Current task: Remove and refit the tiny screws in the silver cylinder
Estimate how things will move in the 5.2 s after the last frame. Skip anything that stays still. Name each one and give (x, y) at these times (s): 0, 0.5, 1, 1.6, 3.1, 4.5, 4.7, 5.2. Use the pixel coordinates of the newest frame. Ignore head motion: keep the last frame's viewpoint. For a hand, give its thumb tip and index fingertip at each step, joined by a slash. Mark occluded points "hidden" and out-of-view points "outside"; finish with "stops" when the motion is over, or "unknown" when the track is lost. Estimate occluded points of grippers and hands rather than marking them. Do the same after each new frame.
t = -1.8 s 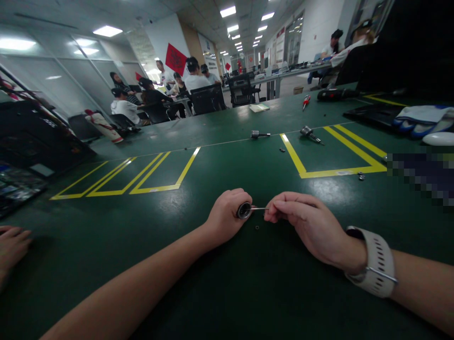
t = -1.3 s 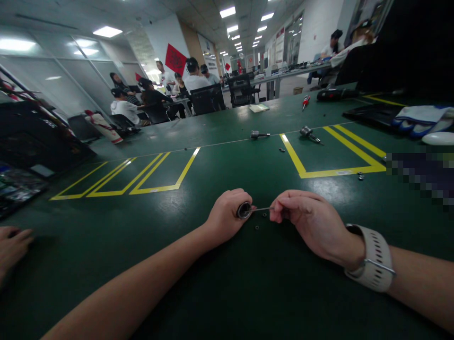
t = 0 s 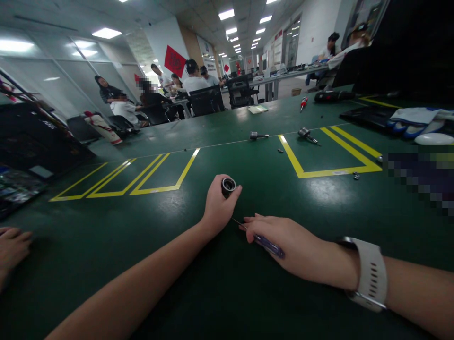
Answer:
silver metal cylinder: (228, 186) (224, 187) (245, 226) (257, 239) (262, 263) (260, 255) (260, 255) (259, 247)
purple-handled screwdriver: (260, 240) (283, 307) (334, 251) (344, 263) outside (346, 264) (344, 264) outside
left hand: (237, 187)/(232, 185) (233, 189)/(228, 181) (256, 238)/(250, 209) (263, 248)/(262, 224) (269, 260)/(270, 247) (265, 256)/(268, 238) (266, 258)/(268, 239) (265, 252)/(259, 231)
right hand: (266, 247)/(248, 246) outside (320, 216)/(327, 252) (318, 241)/(338, 286) outside (325, 236)/(340, 274) (322, 240)/(336, 279) outside

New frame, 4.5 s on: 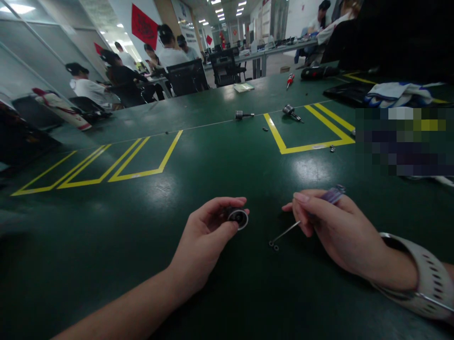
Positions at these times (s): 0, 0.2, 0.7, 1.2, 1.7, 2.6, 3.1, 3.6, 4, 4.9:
purple-handled screwdriver: (309, 215) (309, 216) (323, 275) (307, 221) (301, 232) (301, 247) (311, 243) (304, 286) (300, 287) (318, 219)
tiny dark screw: (271, 243) (271, 243) (271, 243) (271, 243) (255, 238) (248, 231) (270, 254) (248, 225) hidden hidden
left hand: (242, 220)/(245, 205) (243, 221)/(245, 205) (242, 216)/(237, 200) (242, 217)/(239, 200) (244, 218)/(241, 202) (242, 215)/(241, 198) (241, 216)/(243, 199) (240, 215)/(240, 198) (246, 223)/(248, 207) (242, 217)/(236, 197)
right hand: (294, 195)/(305, 225) (292, 199)/(302, 229) (298, 274)/(296, 285) (288, 211)/(295, 241) (283, 224)/(293, 254) (280, 248)/(286, 270) (281, 234)/(299, 269) (282, 280)/(279, 290) (275, 278)/(274, 282) (301, 195)/(311, 231)

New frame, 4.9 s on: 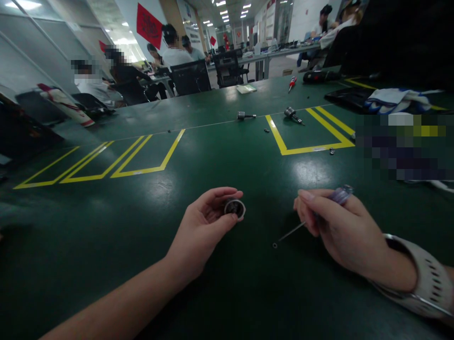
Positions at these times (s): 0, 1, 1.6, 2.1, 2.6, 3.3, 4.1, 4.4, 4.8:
silver metal cylinder: (234, 210) (240, 207) (256, 213) (244, 202) (237, 198) (241, 204) (243, 219) (242, 219) (221, 188)
purple-handled screwdriver: (316, 215) (310, 226) (299, 206) (298, 205) (302, 210) (309, 251) (297, 265) (296, 265) (289, 218)
tiny dark screw: (275, 246) (263, 225) (259, 219) (255, 215) (261, 218) (247, 206) hidden hidden hidden
left hand: (242, 213)/(237, 194) (249, 216)/(240, 197) (263, 225)/(258, 202) (250, 210)/(240, 192) (243, 204)/(234, 189) (245, 209)/(237, 194) (244, 217)/(245, 211) (242, 216)/(244, 211) (227, 197)/(229, 176)
right hand: (300, 193)/(309, 227) (288, 213)/(295, 240) (279, 198)/(279, 221) (283, 194)/(284, 219) (283, 202)/(291, 227) (290, 254)/(280, 255) (275, 263)/(274, 268) (275, 262)/(278, 271) (273, 218)/(269, 227)

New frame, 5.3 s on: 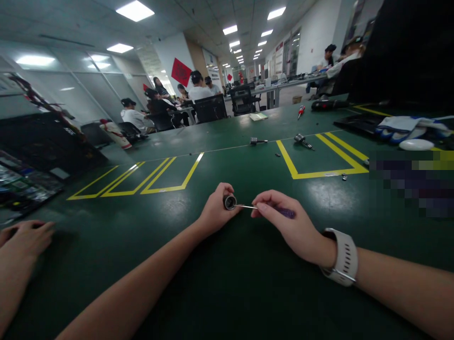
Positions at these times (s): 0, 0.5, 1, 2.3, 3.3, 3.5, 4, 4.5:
purple-handled screwdriver: (268, 210) (261, 213) (261, 207) (253, 204) (267, 210) (268, 209) (263, 214) (266, 212)
left hand: (240, 207)/(235, 197) (240, 205)/(233, 208) (241, 205)/(233, 208) (240, 206)/(234, 210) (242, 207)/(235, 208) stops
right hand: (257, 204)/(252, 210) (248, 212)/(245, 214) (251, 206)/(247, 209) (254, 202)/(252, 205) (256, 206)/(256, 213) (259, 204)/(259, 213) (251, 213)/(251, 220) (253, 211)/(251, 218)

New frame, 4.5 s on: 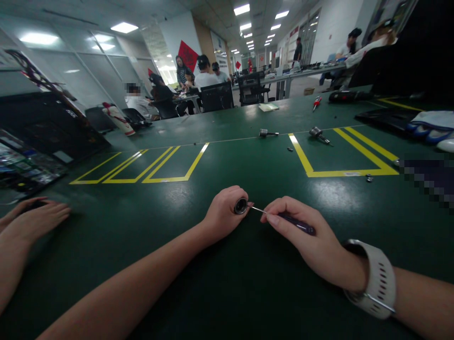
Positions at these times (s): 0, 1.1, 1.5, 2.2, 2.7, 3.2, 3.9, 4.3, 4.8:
purple-handled screwdriver: (284, 219) (266, 211) (281, 212) (273, 220) (278, 223) (277, 214) (263, 207) stops
right hand: (268, 216)/(265, 224) (272, 208)/(269, 214) (273, 207)/(272, 216) (260, 223)/(254, 224) (264, 223)/(260, 236) (266, 213)/(260, 220) (269, 207)/(263, 213) stops

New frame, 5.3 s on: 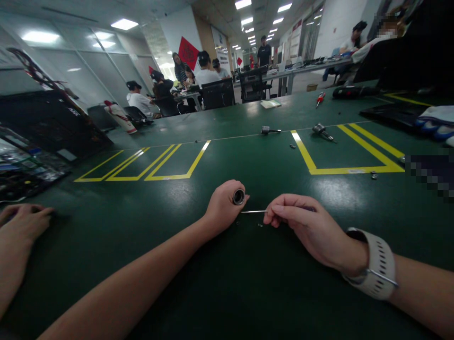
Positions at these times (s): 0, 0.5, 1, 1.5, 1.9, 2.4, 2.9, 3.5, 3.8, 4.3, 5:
silver metal cylinder: (238, 196) (222, 183) (207, 179) (222, 186) (241, 210) (240, 219) (256, 227) (266, 227) (272, 233) (257, 222) (251, 220)
purple-handled screwdriver: (279, 210) (260, 218) (262, 280) (277, 230) (286, 220) (318, 208) (309, 217) (311, 236) (324, 248) (311, 229) (321, 246)
left hand: (246, 197)/(242, 199) (234, 179)/(227, 182) (218, 175)/(213, 179) (233, 183)/(228, 185) (259, 208)/(251, 207) (260, 217)/(260, 212) (258, 228)/(263, 213) (268, 232)/(272, 214) (275, 238)/(279, 220) (259, 229)/(261, 208) (256, 225)/(257, 207)
right hand: (272, 208)/(269, 216) (251, 232)/(246, 220) (270, 297)/(254, 303) (278, 239)/(267, 244) (281, 232)/(269, 224) (303, 201)/(303, 214) (291, 216)/(295, 231) (291, 237)/(292, 249) (298, 246)/(297, 258) (295, 230)/(294, 241) (300, 244)/(294, 252)

